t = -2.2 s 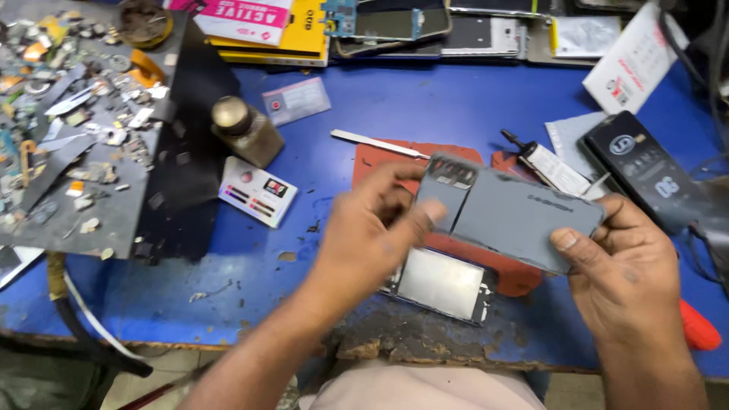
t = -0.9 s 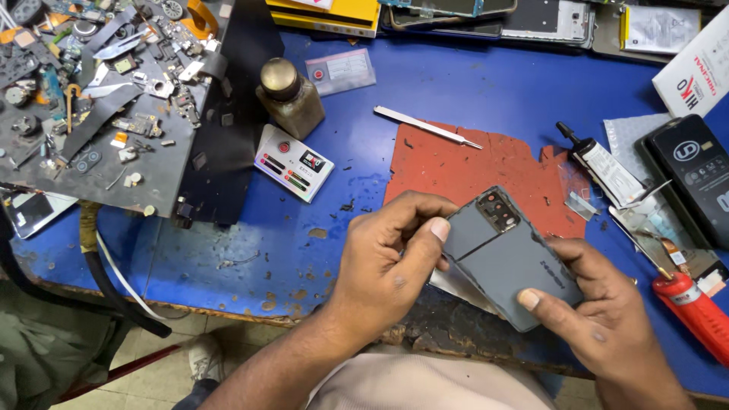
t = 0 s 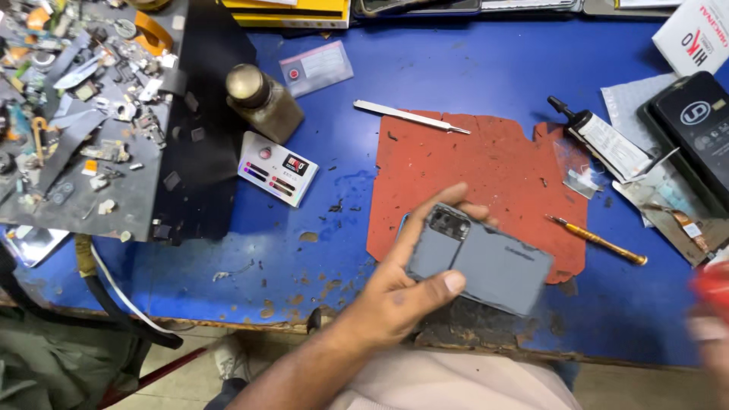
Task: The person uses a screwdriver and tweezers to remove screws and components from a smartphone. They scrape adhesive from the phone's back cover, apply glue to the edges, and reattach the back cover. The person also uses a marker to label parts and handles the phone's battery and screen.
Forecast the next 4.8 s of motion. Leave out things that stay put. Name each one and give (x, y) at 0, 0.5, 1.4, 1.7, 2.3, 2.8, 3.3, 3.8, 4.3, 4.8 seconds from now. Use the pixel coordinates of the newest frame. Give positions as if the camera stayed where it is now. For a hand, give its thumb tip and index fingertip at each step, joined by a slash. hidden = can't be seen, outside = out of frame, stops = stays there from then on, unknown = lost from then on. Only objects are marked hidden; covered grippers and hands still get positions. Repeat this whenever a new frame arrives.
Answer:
grey phone back cover: (481, 260) (473, 256) (464, 250) (465, 253) (466, 256) (463, 259) stops
red electric glue remover tool: (713, 289) (517, 304) (508, 297) (510, 296) (509, 301) (502, 305) (507, 300) (503, 303) (503, 308) (514, 303)
left hand: (459, 278)/(456, 192) (460, 254)/(456, 199) (450, 239)/(446, 193) (452, 242)/(446, 195) (447, 243)/(448, 198) (442, 242)/(448, 199) (443, 242)/(447, 199) (448, 245)/(451, 200) (449, 247)/(454, 204) (456, 250)/(446, 194)
right hand: (613, 305)/(653, 256) (495, 304)/(514, 262) (488, 299)/(511, 259) (491, 301)/(511, 261) (492, 303)/(511, 262) (484, 306)/(503, 263) (491, 301)/(509, 263) (489, 313)/(504, 264) (489, 320)/(504, 269) (493, 310)/(514, 263)

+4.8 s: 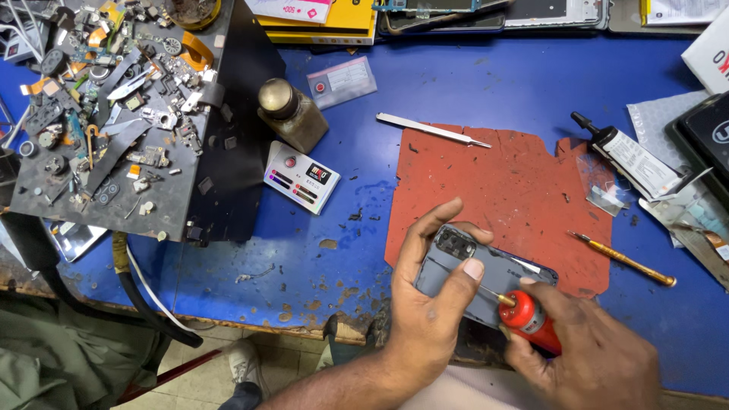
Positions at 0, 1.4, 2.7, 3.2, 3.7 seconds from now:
left hand: (473, 267)/(464, 210) (474, 269)/(477, 213) (465, 271)/(453, 202) (463, 271)/(450, 200) (462, 277)/(450, 200)

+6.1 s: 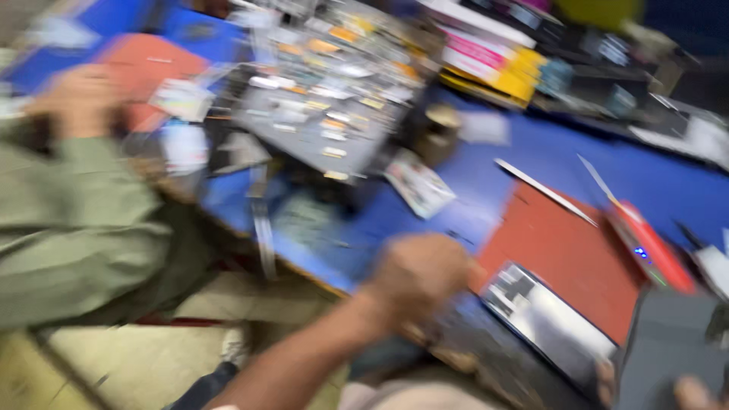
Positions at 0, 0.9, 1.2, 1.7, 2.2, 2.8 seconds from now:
blue smartphone: (551, 327) (524, 320) (523, 319) (526, 328) (527, 331) (538, 341)
left hand: (474, 276)/(460, 276) (461, 280)/(475, 267) (461, 294)/(480, 280) (452, 316)/(484, 297) (456, 341)/(491, 312) (508, 344)/(515, 326)
right hand: outside (526, 357)/(508, 307) (523, 354)/(506, 304) (534, 369)/(505, 323) (548, 380)/(509, 333) (566, 406)/(526, 363)

